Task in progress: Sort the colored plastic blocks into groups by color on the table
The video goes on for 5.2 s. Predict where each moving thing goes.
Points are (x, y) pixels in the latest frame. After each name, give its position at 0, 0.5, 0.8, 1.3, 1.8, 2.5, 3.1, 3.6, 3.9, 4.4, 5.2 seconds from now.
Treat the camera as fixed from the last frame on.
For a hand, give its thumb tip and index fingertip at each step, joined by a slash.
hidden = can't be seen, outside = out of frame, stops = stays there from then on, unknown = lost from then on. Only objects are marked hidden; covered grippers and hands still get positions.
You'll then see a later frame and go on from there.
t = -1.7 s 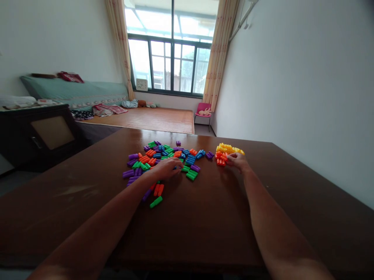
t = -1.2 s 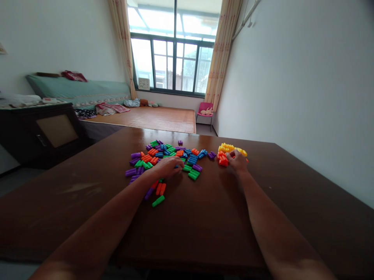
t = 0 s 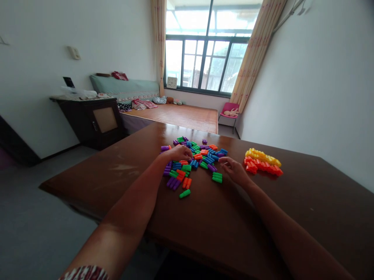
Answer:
purple three-peg block: (213, 168) (212, 166) (215, 166) (221, 167) (235, 177) (253, 181) stops
purple three-peg block: (173, 184) (173, 184) (173, 184) (173, 184) (173, 184) (173, 184) (173, 184) (172, 172) (170, 169) (241, 186) (262, 183)
left hand: (189, 159)/(191, 159) (198, 169)/(202, 166) (195, 160)/(198, 159) (194, 157)/(194, 159) (193, 156)/(194, 157) (197, 150)/(199, 150) (172, 166)/(172, 165) (176, 179)/(180, 171) (171, 175)/(179, 165) (245, 199)/(250, 175) (233, 180)/(239, 180)
right hand: (220, 165)/(218, 161) (214, 170)/(212, 162) (217, 168)/(214, 162) (223, 163)/(220, 164) (238, 166)/(236, 168) (254, 187)/(250, 174) (255, 181)/(256, 171) (262, 179)/(259, 172) (255, 180)/(253, 172) (260, 178)/(255, 175) (261, 188)/(261, 181)

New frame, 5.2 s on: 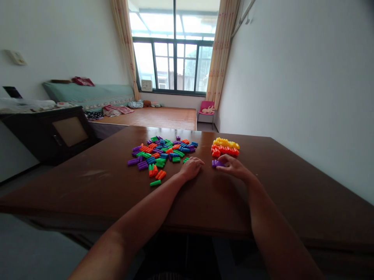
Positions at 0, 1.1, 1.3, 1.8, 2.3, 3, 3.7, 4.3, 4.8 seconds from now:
purple ridged block: (134, 162) (134, 162) (137, 162) (136, 160) (142, 157) (207, 173) (203, 170) (209, 167) (213, 168)
left hand: (199, 166)/(205, 166) (187, 155)/(191, 152) (144, 156)/(147, 154) (140, 164)/(143, 160) (150, 162)/(150, 155) (202, 176)/(211, 167) (207, 175)/(210, 168) (208, 174)/(216, 163) (213, 174)/(217, 166)
right hand: (219, 167)/(220, 162) (229, 157)/(229, 157) (228, 158)/(228, 157) (230, 159)/(229, 157) (227, 159)/(224, 156) (215, 174)/(211, 167) (225, 165)/(226, 158) (223, 169)/(223, 158) (223, 168)/(222, 159)

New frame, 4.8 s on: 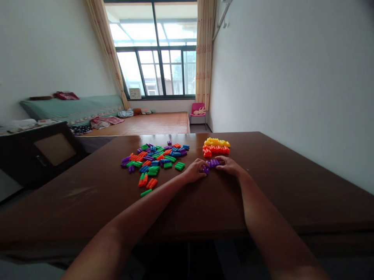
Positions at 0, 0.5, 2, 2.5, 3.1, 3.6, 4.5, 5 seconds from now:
purple plastic block: (126, 161) (126, 161) (131, 157) (123, 161) (125, 159) (176, 148) (225, 164) (220, 164)
small purple block: hidden hidden hidden hidden hidden (174, 150) (194, 168) (192, 168)
left hand: (206, 176)/(208, 167) (209, 174)/(207, 163) (138, 159)/(140, 158) (125, 165)/(126, 160) (126, 159)/(125, 157) (174, 148)/(175, 149) (194, 173)/(198, 165) (196, 175)/(196, 165)
right hand: (215, 168)/(213, 159) (214, 169)/(213, 160) (217, 158)/(217, 155) (217, 160)/(217, 157) (218, 161)/(217, 158) (205, 160)/(207, 152) (225, 170)/(223, 160) (223, 168)/(220, 162)

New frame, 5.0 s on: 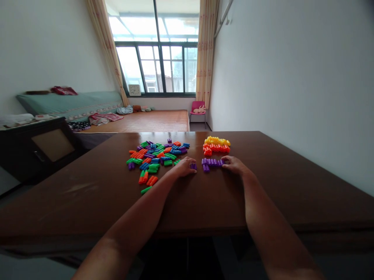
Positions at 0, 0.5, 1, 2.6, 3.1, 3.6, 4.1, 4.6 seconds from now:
small purple block: (193, 166) (205, 166) (211, 169) stops
purple two-peg block: hidden hidden hidden (183, 151) (187, 149) (210, 150) (225, 148) (226, 153)
left hand: (196, 173)/(196, 163) (209, 173)/(210, 166) (209, 174)/(210, 169) (184, 150)/(185, 148) (188, 151)/(188, 148) (207, 153)/(208, 153) (154, 148)/(157, 145) (160, 165)/(165, 160)
right hand: (223, 166)/(221, 161) (222, 166)/(219, 160) (222, 167)/(219, 161) (220, 157)/(220, 155) (217, 154)/(217, 150) (210, 156)/(211, 147) (222, 150)/(226, 149) (223, 155)/(228, 151)

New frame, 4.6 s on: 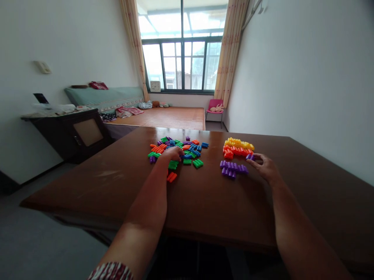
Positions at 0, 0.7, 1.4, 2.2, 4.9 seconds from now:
purple two-peg block: (250, 157) (243, 164) (242, 165) (242, 165) (244, 163)
short purple block: (180, 154) (198, 145) (237, 172) (236, 174) (242, 173)
left hand: (178, 162)/(183, 157) (201, 148)/(202, 145) (239, 181)/(241, 179) (236, 179)/(232, 174) (224, 155)/(228, 159)
right hand: (246, 160)/(251, 156) (242, 169)/(241, 160) (240, 167)/(241, 159) (242, 170)/(240, 160) (243, 179)/(248, 175)

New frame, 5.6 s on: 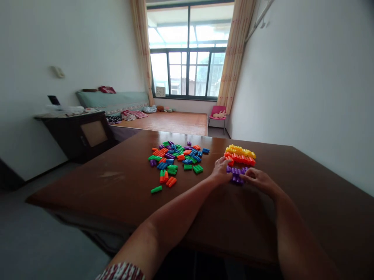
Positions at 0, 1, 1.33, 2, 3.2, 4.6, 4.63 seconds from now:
purple peg block: hidden (171, 143) (171, 146) (171, 152) (220, 163) (224, 166) (223, 166)
left hand: (231, 174)/(232, 161) (171, 144)/(174, 142) (172, 149)/(175, 147) (175, 156)/(173, 153) (224, 170)/(223, 159) (228, 173)/(225, 164) (228, 173)/(225, 164)
right hand: (241, 177)/(245, 178) (242, 168)/(244, 169) (238, 169)/(240, 170) (238, 168)/(238, 170) (255, 178)/(261, 178) (237, 171)/(236, 161) (234, 172)/(234, 161)

